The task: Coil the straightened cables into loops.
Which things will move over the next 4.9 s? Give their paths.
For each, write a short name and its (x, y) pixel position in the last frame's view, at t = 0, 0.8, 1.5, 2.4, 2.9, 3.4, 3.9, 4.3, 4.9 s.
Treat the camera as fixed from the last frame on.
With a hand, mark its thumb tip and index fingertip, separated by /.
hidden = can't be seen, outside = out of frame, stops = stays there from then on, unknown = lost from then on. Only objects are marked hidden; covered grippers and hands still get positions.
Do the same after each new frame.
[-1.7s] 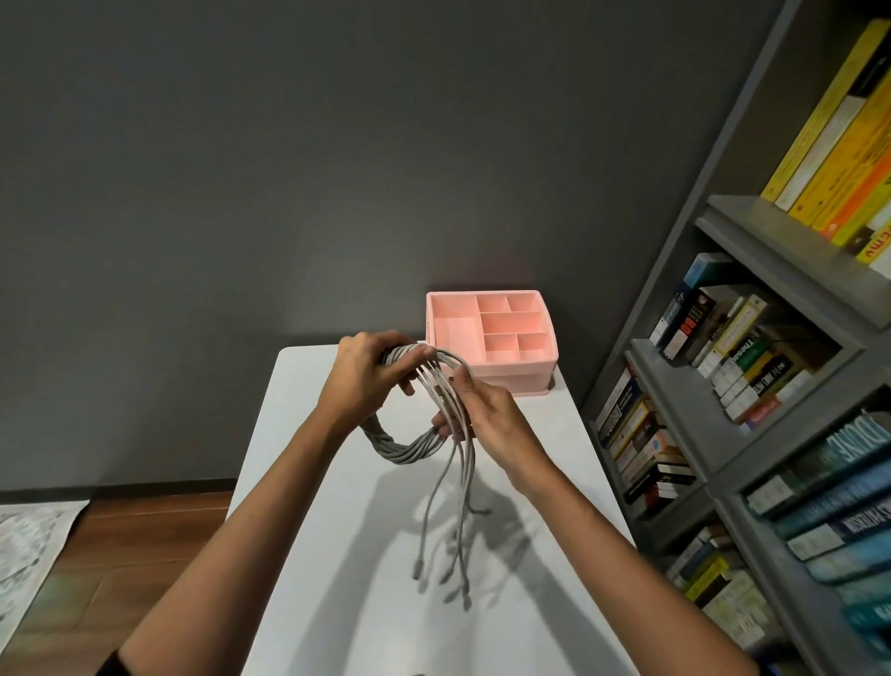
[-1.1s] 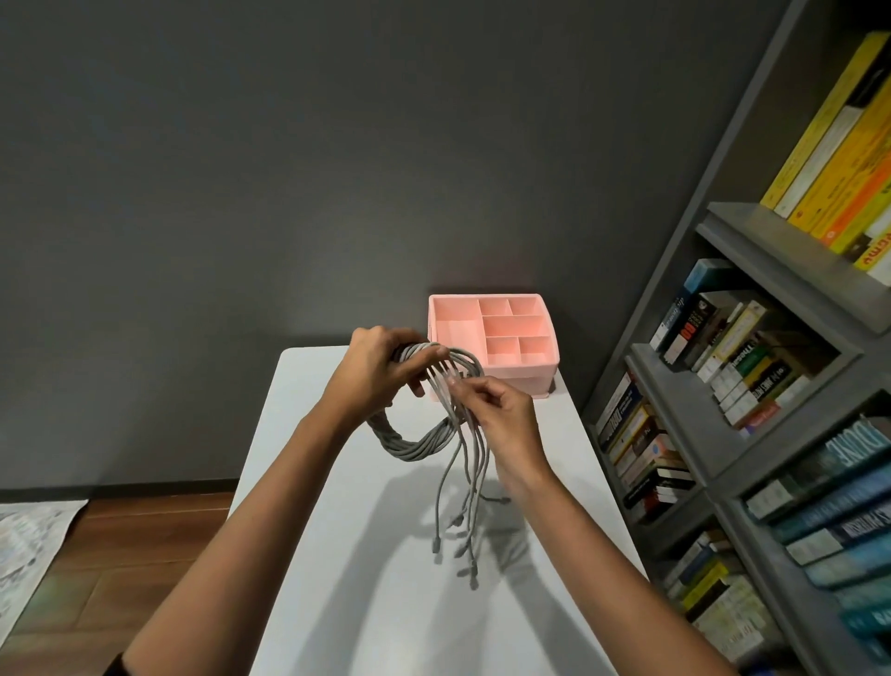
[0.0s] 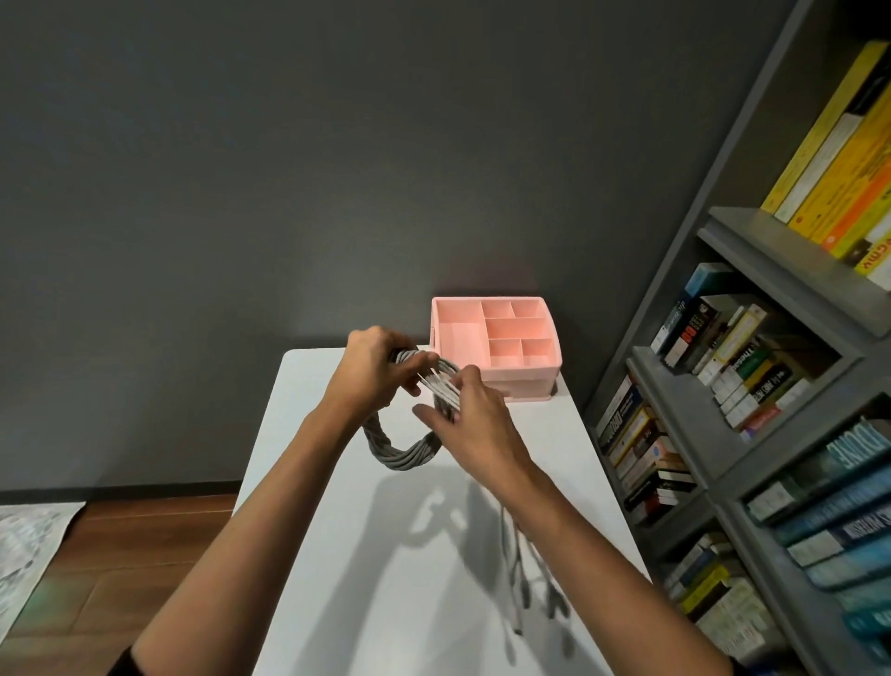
bundle of grey cables: (429, 425) (459, 452) (452, 458) (463, 443) (472, 444) (470, 467) (473, 440) (477, 418) (480, 417)
left hand: (435, 350)/(424, 367) (443, 401)/(448, 399) (461, 420)/(424, 415) (473, 397)/(455, 386) (437, 321)/(457, 391) (485, 388)/(466, 433) (482, 384)/(443, 413) (458, 356)/(436, 395) (471, 358)/(463, 399)
right hand: (416, 402)/(449, 383) (460, 367)/(457, 402) (458, 400)/(462, 412) (464, 349)/(467, 378) (462, 354)/(451, 386) (462, 350)/(469, 415) (487, 346)/(482, 390) (491, 398)/(485, 414) (486, 385)/(475, 379)

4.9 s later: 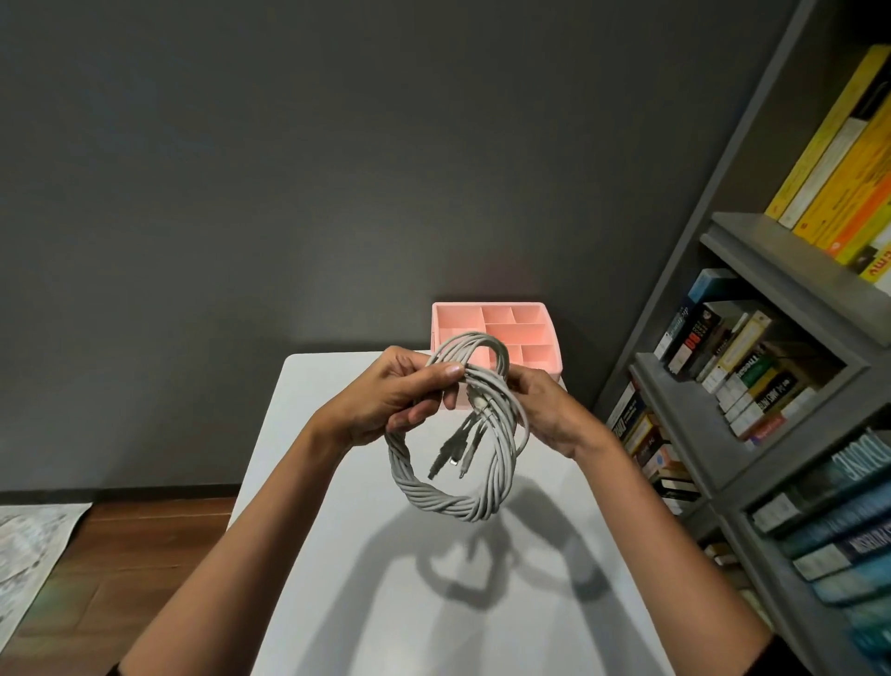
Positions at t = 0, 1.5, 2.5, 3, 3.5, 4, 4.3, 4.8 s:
bundle of grey cables: (473, 425) (460, 395) (433, 425) (451, 434) (437, 466) (431, 449) (429, 452) (456, 400)
left hand: (462, 366)/(453, 407) (446, 342)/(434, 384) (408, 370)/(397, 401) (449, 379)/(427, 408) (470, 395)/(424, 406) (445, 299)/(435, 349) (464, 297)/(455, 342) (465, 419)/(437, 403)
right hand: (482, 391)/(471, 386) (462, 430)/(480, 426) (477, 425)/(498, 452) (462, 417)/(472, 372) (449, 401)/(435, 390) (444, 410)/(437, 385) (448, 408)/(432, 387) (480, 376)/(471, 361)

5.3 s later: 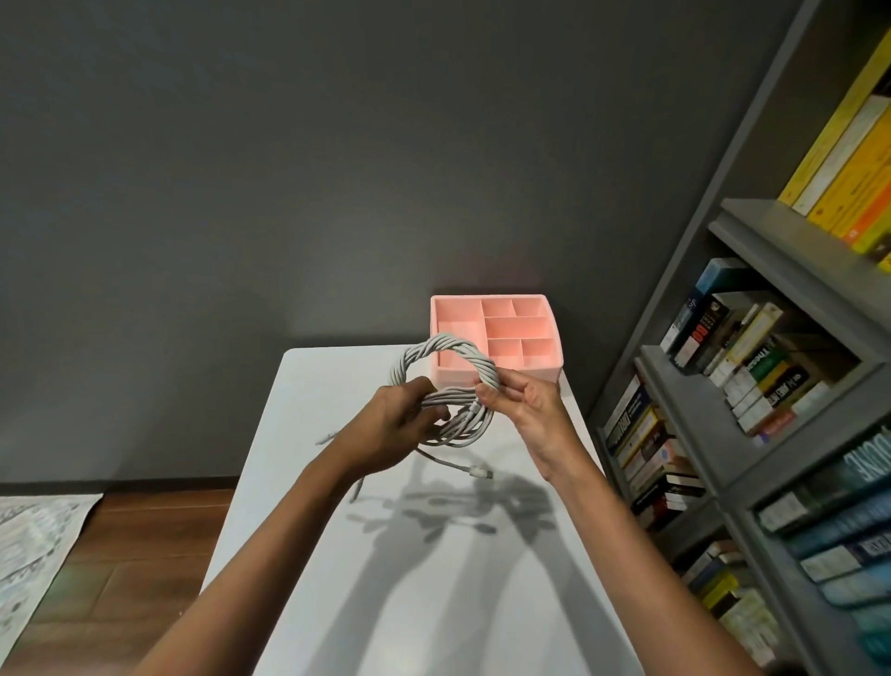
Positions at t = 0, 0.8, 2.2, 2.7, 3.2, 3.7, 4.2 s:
bundle of grey cables: (450, 399) (452, 391) (467, 402) (455, 396) (445, 404) (459, 406) (463, 393)
left hand: (440, 403)/(430, 418) (450, 432)/(469, 403) (451, 407)/(440, 393) (430, 386)/(413, 389) (430, 406)/(422, 397) (430, 436)/(443, 403) (436, 399)/(428, 393)
right hand: (475, 390)/(472, 367) (470, 390)/(469, 383) (476, 399)/(471, 395) (465, 390)/(462, 381) (455, 402)/(450, 397) (472, 403)/(470, 400) (479, 401)/(468, 383)

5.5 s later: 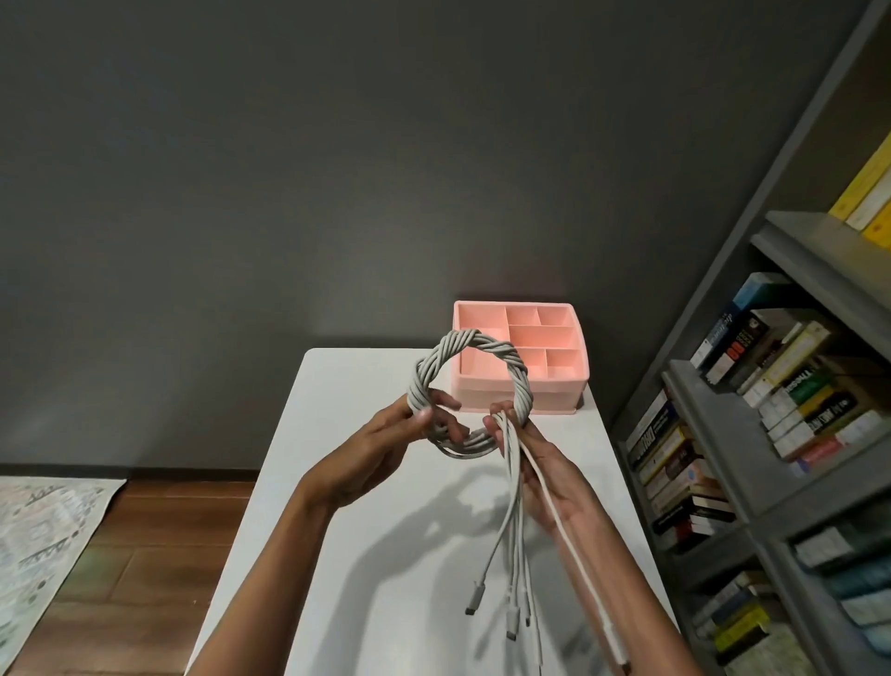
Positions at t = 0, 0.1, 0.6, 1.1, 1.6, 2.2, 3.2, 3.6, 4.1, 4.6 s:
bundle of grey cables: (496, 425) (496, 425) (470, 420) (492, 424) (495, 421) (486, 411) (484, 426) (479, 430) (487, 418) (488, 412)
left hand: (439, 412)/(454, 410) (434, 404)/(454, 412) (424, 379)/(411, 406) (444, 395)/(453, 400) (466, 434)/(452, 419) (457, 414)/(439, 411) (465, 427)/(457, 442) (470, 416)/(471, 449) (494, 418)/(504, 437) (476, 440)/(488, 431)
right hand: (522, 434)/(495, 411) (521, 430)/(494, 410) (482, 417)/(473, 405) (514, 422)/(499, 405) (520, 420)/(504, 406) (507, 406)/(495, 393) (502, 422)/(488, 408) (501, 412)/(486, 410) (509, 402)/(492, 393) (502, 391)/(491, 389)

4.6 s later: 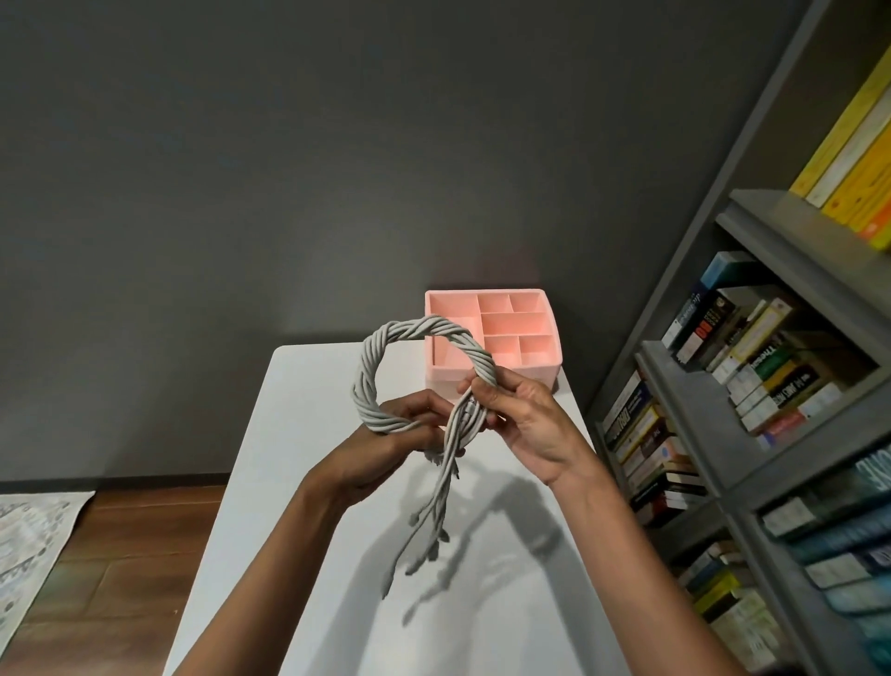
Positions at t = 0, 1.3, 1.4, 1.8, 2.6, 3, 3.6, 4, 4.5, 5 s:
bundle of grey cables: (457, 410) (432, 394) (435, 389) (436, 392) (427, 384) (422, 377) (435, 397) (411, 374) (406, 389) (397, 382)
left hand: (446, 439)/(458, 428) (430, 391)/(432, 396) (430, 379)/(422, 381) (425, 391)/(435, 410) (452, 384)/(444, 393) (439, 378)/(429, 385) (457, 405)/(477, 413) (431, 381)/(423, 393) (427, 401)/(414, 408) (414, 387)/(406, 379)
right hand: (469, 387)/(458, 386) (457, 375)/(455, 354) (459, 379)/(457, 356) (455, 373)/(446, 371) (437, 400)/(438, 385) (429, 410)/(425, 421) (471, 378)/(441, 369) (415, 409)/(431, 400) (425, 436)/(413, 429) (459, 440)/(428, 439)

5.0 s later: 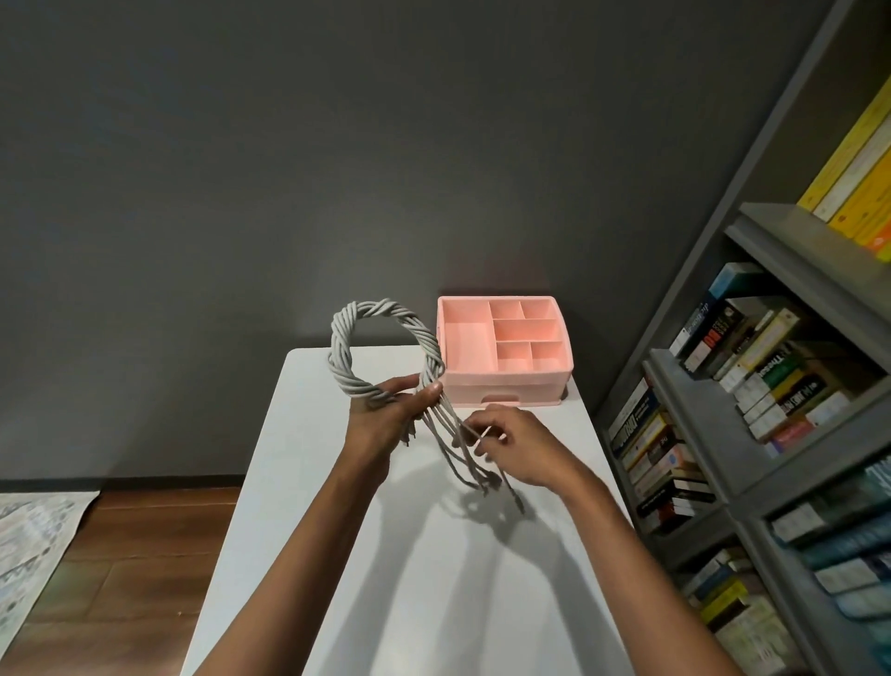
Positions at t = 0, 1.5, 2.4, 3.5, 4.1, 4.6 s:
left hand: (439, 387)/(430, 380) (436, 381)/(434, 382) (435, 386)/(439, 378) (391, 352)/(445, 379) (426, 396)/(429, 388) (440, 384)/(438, 372)
right hand: (480, 440)/(451, 438) (433, 396)/(422, 428) (442, 403)/(455, 439) (437, 401)/(424, 428) (453, 391)/(435, 415) (467, 370)/(449, 396)

